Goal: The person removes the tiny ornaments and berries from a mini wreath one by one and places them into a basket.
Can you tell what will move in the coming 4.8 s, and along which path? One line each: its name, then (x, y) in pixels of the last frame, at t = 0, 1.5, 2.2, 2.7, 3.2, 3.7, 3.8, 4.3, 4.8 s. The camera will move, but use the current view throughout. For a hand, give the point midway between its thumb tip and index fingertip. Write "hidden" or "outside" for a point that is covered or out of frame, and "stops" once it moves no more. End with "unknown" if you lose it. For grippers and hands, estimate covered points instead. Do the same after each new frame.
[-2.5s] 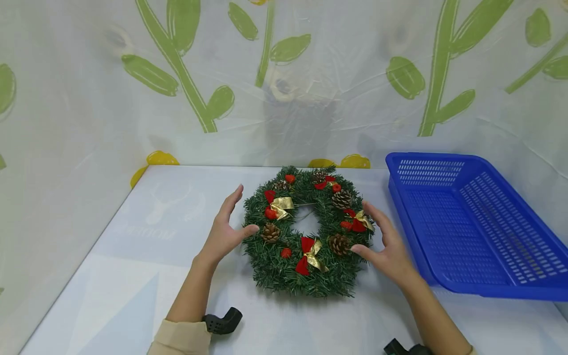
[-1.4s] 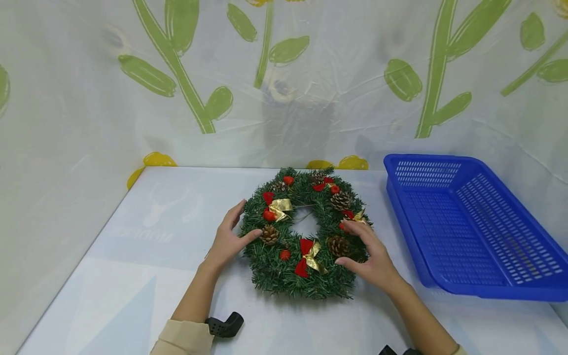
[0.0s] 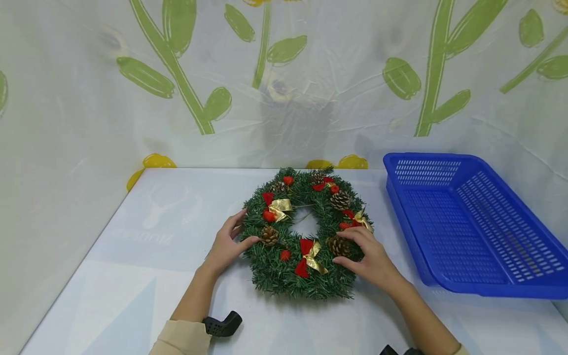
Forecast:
brown pine cone: (337, 247) (341, 246) (346, 243) (354, 238) (360, 231) (367, 230) (369, 230) (376, 226) (388, 213)
right hand: (335, 250) (337, 248) (343, 245) (351, 241) (357, 233) (364, 230) (367, 230) (372, 226) (387, 212)

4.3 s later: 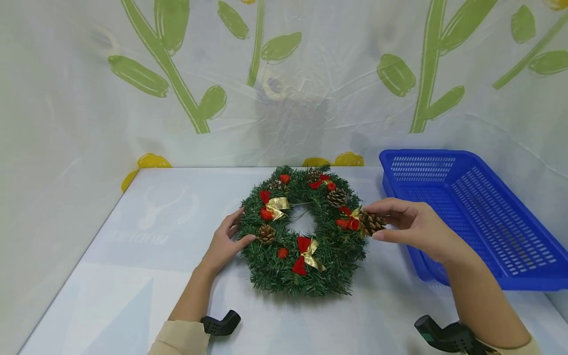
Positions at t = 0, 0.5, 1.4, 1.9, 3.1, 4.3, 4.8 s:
brown pine cone: (373, 223) (384, 209) (405, 185) (417, 185) (426, 182) (414, 187) (407, 188)
right hand: (369, 223) (383, 209) (404, 184) (417, 185) (424, 181) (412, 187) (403, 193)

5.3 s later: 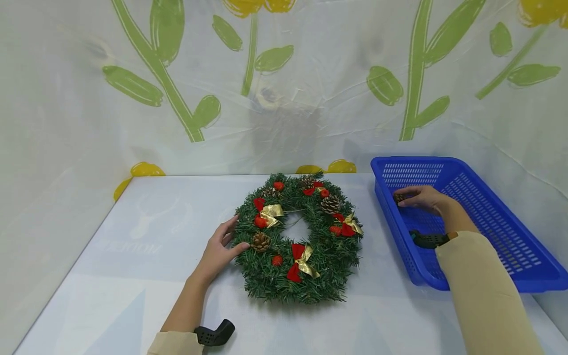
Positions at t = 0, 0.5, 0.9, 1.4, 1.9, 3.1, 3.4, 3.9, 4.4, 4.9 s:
right hand: (396, 201) (401, 194) (401, 188) (404, 184) (404, 181) (376, 186) (368, 189) (356, 201) (338, 217) (332, 225)

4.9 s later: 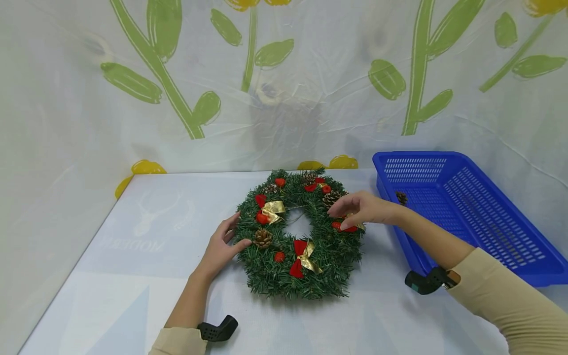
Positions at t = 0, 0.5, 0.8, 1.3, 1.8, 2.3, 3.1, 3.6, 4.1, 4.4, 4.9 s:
red berry ornament: (337, 226) (337, 226) (339, 225) (338, 224) (337, 223) (338, 219) (337, 216) (341, 210) (348, 203) (356, 193) (372, 183)
right hand: (334, 222) (335, 227) (335, 228) (334, 228) (333, 227) (334, 222) (335, 218) (340, 211) (347, 205) (354, 195) (370, 185)

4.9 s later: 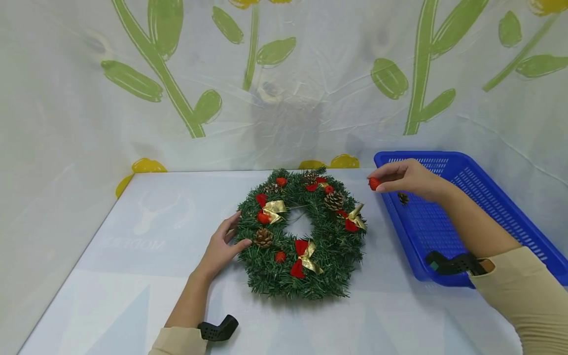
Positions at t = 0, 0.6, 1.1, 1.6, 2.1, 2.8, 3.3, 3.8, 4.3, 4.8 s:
red berry ornament: (374, 183) (391, 178) (401, 179) (410, 182) (417, 188) (418, 199) stops
right hand: (372, 185) (391, 179) (400, 180) (409, 183) (416, 189) (416, 200) (412, 201) (415, 200) (417, 185) (421, 177)

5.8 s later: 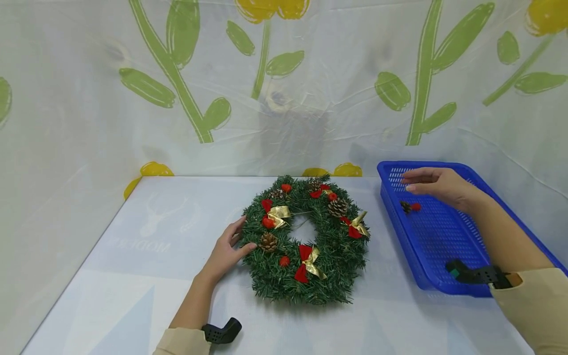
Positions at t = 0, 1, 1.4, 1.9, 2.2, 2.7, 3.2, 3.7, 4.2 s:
right hand: (404, 184) (370, 192) (356, 196) (344, 200) (340, 199) (340, 202) stops

